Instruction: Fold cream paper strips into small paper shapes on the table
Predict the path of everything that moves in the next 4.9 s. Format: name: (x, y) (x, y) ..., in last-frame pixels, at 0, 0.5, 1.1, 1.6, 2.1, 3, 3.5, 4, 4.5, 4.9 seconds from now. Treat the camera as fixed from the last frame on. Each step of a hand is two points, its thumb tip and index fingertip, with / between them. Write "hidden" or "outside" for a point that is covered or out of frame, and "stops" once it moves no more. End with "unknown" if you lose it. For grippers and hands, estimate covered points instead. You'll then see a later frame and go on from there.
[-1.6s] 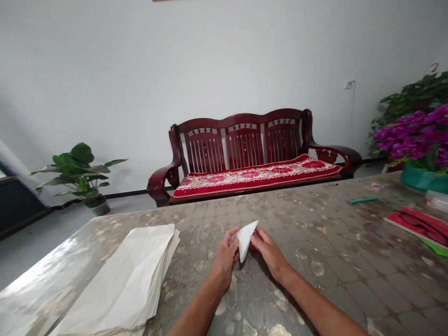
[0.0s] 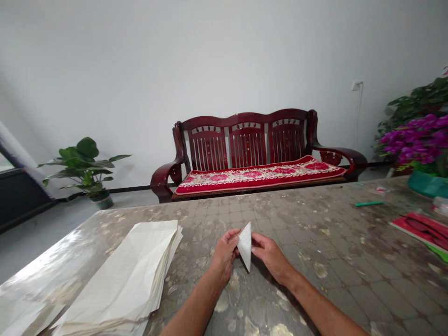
small folded cream paper: (245, 245) (245, 246) (246, 245) (248, 247) (250, 248) (249, 255) (246, 248) (246, 241) stops
left hand: (243, 236)/(239, 232) (243, 236)/(239, 233) (243, 235)/(239, 233) (243, 235)/(241, 233) (249, 241)/(252, 233) (241, 253)/(249, 250) (245, 256)/(248, 238) (243, 259)/(251, 245) (242, 263)/(248, 246) (240, 248)/(245, 242)
right hand: (248, 247)/(240, 235) (248, 252)/(239, 236) (248, 253)/(240, 237) (251, 246)/(245, 239) (256, 240)/(248, 231) (257, 251)/(250, 252) (252, 254)/(244, 239) (255, 249)/(245, 244) (258, 249)/(248, 243) (252, 245)/(250, 246)

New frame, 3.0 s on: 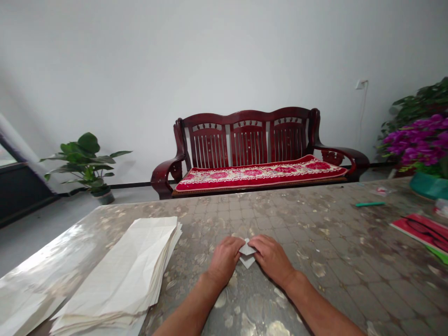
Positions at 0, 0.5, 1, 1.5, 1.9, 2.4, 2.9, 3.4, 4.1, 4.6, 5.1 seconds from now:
small folded cream paper: (247, 253) (245, 246) (245, 238) (244, 238) (243, 239) (243, 239) (244, 240) (243, 244) (245, 243) (246, 235) (247, 239)
left hand: (239, 251)/(248, 248) (244, 254)/(247, 236) (241, 256)/(250, 243) (240, 261)/(247, 243) (238, 245)/(244, 239) (235, 236)/(235, 241) (234, 235)/(236, 234) (243, 253)/(246, 234) (243, 239)/(250, 232) (240, 239)/(237, 238) (242, 241)/(244, 239)
right hand: (256, 249)/(248, 250) (250, 251)/(243, 237) (254, 247)/(244, 241) (257, 247)/(247, 241) (251, 243)/(249, 243) (252, 233)/(254, 238) (253, 233)/(254, 235) (243, 252)/(241, 233) (253, 250)/(248, 233) (256, 243)/(255, 224) (255, 236)/(253, 242)

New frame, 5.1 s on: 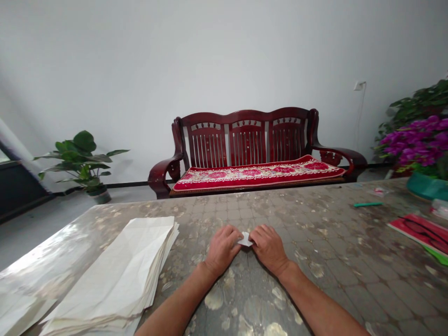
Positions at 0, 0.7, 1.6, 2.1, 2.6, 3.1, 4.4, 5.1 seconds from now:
left hand: (240, 242)/(243, 239) (236, 238)/(233, 243) (234, 239)/(238, 233) (234, 244)/(243, 233) (242, 254)/(242, 233) (239, 251)/(241, 233) (240, 240)/(240, 238) (241, 242)/(248, 235)
right hand: (253, 237)/(252, 242) (252, 235)/(254, 240) (252, 237)/(251, 237) (254, 246)/(247, 241) (247, 254)/(244, 236) (247, 249)/(244, 233) (253, 239)/(247, 231) (249, 235)/(241, 228)

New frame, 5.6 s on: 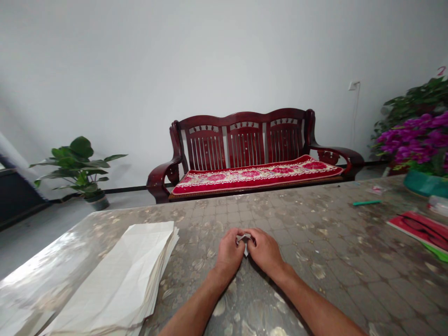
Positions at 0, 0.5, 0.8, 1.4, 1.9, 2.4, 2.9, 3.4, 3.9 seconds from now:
left hand: (239, 243)/(245, 238) (238, 241)/(242, 235) (243, 235)/(240, 235) (245, 238)/(241, 238) (244, 238)/(234, 236) (245, 238)/(240, 237) (242, 238)/(240, 245) (243, 244)/(244, 239) (238, 241)/(243, 238)
right hand: (252, 240)/(242, 234) (253, 240)/(246, 232) (253, 239)/(248, 235) (255, 239)/(249, 236) (253, 241)/(246, 235) (247, 243)/(246, 241) (243, 243)/(248, 252) (244, 245)/(246, 241) (250, 244)/(245, 241)

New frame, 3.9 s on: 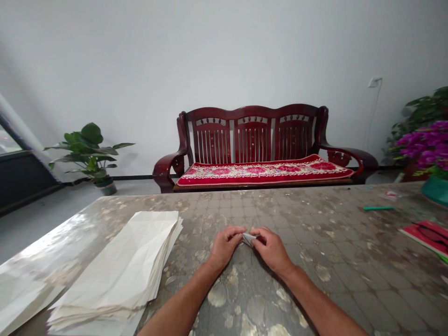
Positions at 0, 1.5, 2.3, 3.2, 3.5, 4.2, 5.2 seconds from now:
right hand: (254, 240)/(249, 237) (257, 238)/(253, 230) (251, 239)/(250, 238) (252, 238)/(248, 240) (253, 237)/(250, 239) (252, 233)/(250, 231) (246, 249)/(245, 249)

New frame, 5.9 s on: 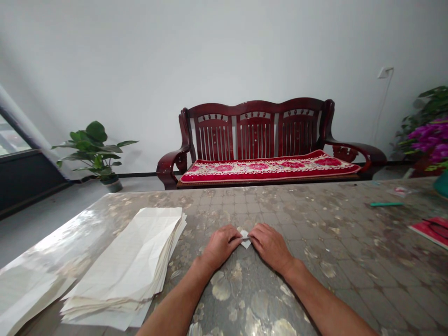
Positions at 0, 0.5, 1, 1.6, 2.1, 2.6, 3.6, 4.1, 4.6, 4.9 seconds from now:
small folded cream paper: (245, 239) (247, 232) (249, 231) (250, 228) (252, 232) (252, 238) (253, 235) (253, 235) (251, 230) (251, 231)
left hand: (242, 239)/(243, 241) (249, 238)/(247, 225) (248, 238)/(251, 227) (248, 233)/(249, 226) (244, 236)/(248, 230) (248, 243)/(251, 243) (247, 241)/(248, 242) (247, 239)/(247, 237) stops
right hand: (252, 236)/(250, 241) (256, 233)/(252, 234) (258, 232)/(251, 227) (259, 232)/(251, 218) (259, 235)/(254, 227) (256, 241)/(253, 241) (254, 241)/(254, 227) (257, 236)/(257, 241) (256, 237)/(253, 234) (256, 236)/(252, 232)

